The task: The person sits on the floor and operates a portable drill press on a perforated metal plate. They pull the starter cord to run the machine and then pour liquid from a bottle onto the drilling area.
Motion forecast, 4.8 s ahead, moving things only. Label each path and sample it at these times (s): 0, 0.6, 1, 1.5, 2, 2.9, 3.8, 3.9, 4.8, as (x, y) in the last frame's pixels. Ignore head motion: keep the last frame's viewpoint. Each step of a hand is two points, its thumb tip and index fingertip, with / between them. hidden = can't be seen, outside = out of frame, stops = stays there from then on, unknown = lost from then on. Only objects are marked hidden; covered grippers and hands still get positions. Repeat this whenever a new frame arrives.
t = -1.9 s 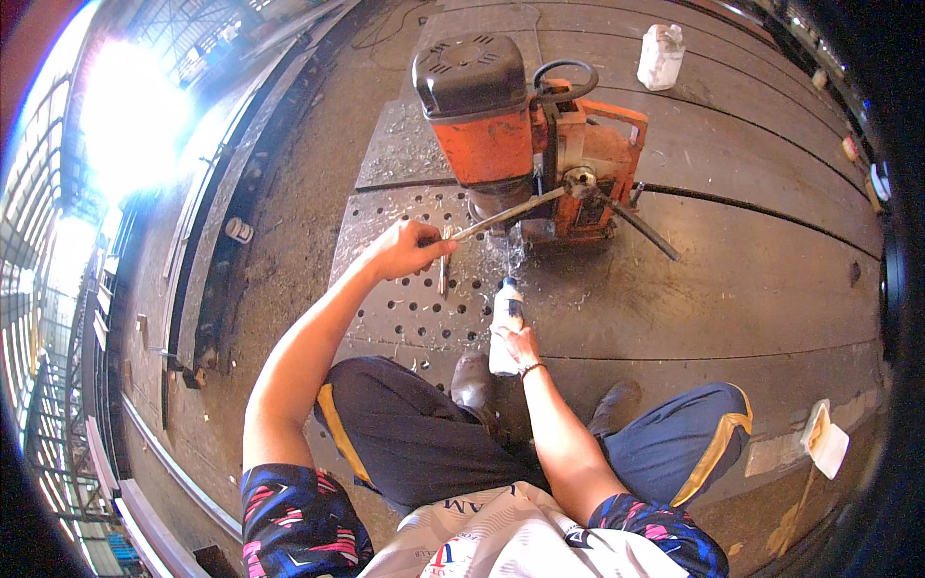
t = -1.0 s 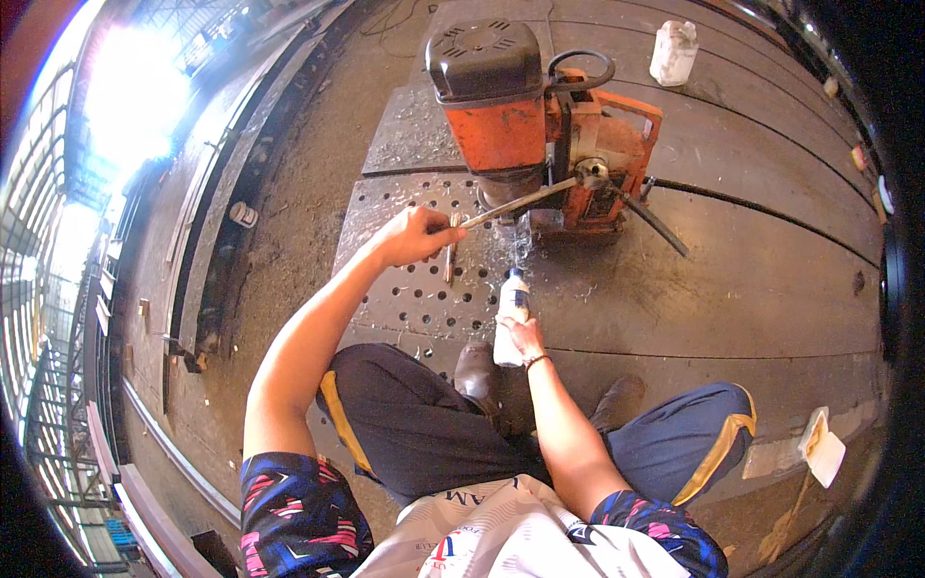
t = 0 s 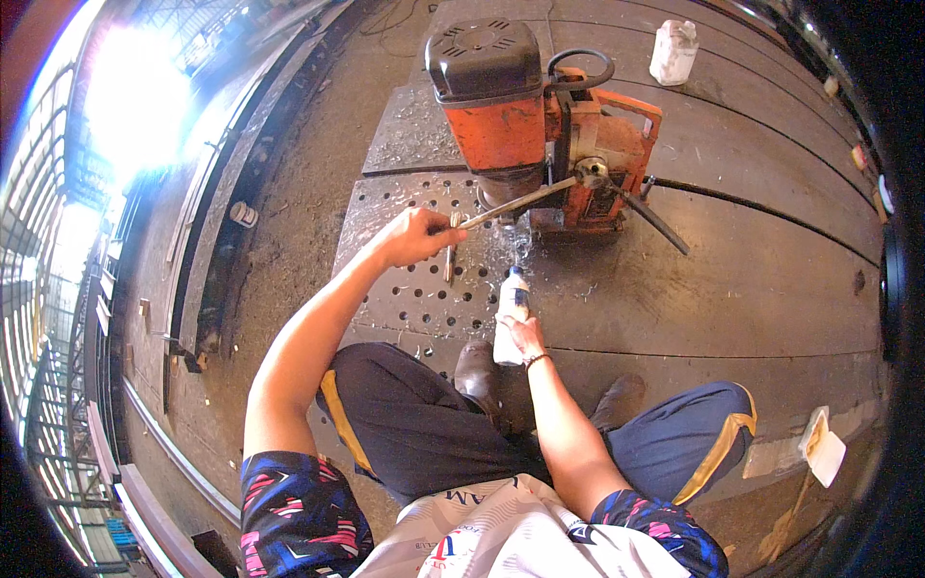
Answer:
white plastic bottle with blue cap: (512, 316) (512, 317) (507, 319) (508, 317) (509, 317) (511, 318) (511, 318) (512, 318) (555, 281)
right hand: (498, 316)/(505, 318) (499, 316)/(506, 315) (492, 317)/(502, 321) (492, 316)/(502, 319) (494, 316)/(501, 318) (497, 316)/(504, 319) (498, 319)/(506, 319) (498, 318)/(506, 318) (555, 279)/(542, 289)

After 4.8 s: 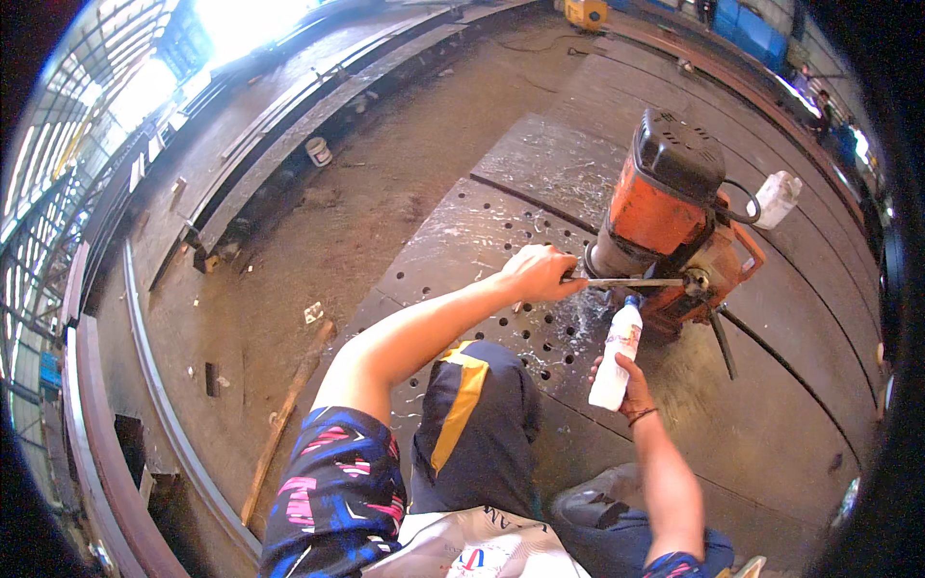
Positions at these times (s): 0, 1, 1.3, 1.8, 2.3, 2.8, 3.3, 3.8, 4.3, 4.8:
white plastic bottle with blue cap: (617, 355) (603, 403) (602, 404) (604, 407) (608, 400) (603, 409) stops
right hand: (620, 354)/(601, 358) (599, 400)/(587, 405) stops

